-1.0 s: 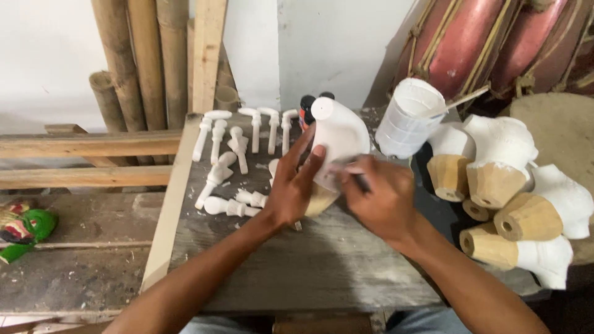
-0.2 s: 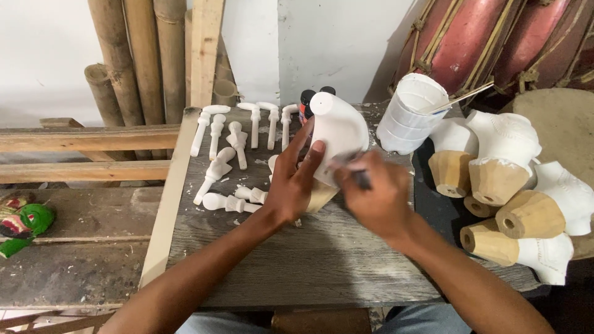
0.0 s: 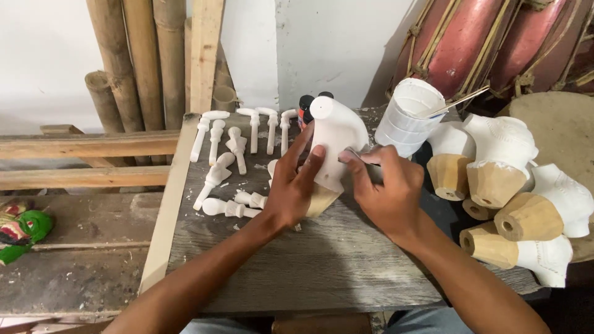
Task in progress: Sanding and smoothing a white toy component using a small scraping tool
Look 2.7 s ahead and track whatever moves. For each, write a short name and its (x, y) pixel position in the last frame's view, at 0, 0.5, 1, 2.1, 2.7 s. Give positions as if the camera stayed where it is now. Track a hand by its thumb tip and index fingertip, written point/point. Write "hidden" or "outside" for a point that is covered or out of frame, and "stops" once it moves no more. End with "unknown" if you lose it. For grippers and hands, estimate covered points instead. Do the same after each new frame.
small gray sanding tool: (365, 165) (351, 178) (361, 171) (367, 160) (365, 167)
left hand: (325, 147)/(324, 119) (319, 146)/(323, 120) (323, 147)/(329, 119) (324, 142)/(328, 119) (321, 147)/(339, 133)
right hand: (349, 154)/(368, 165) (327, 168)/(340, 175) (344, 158)/(357, 166) (355, 147)/(367, 157) (348, 158)/(365, 164)

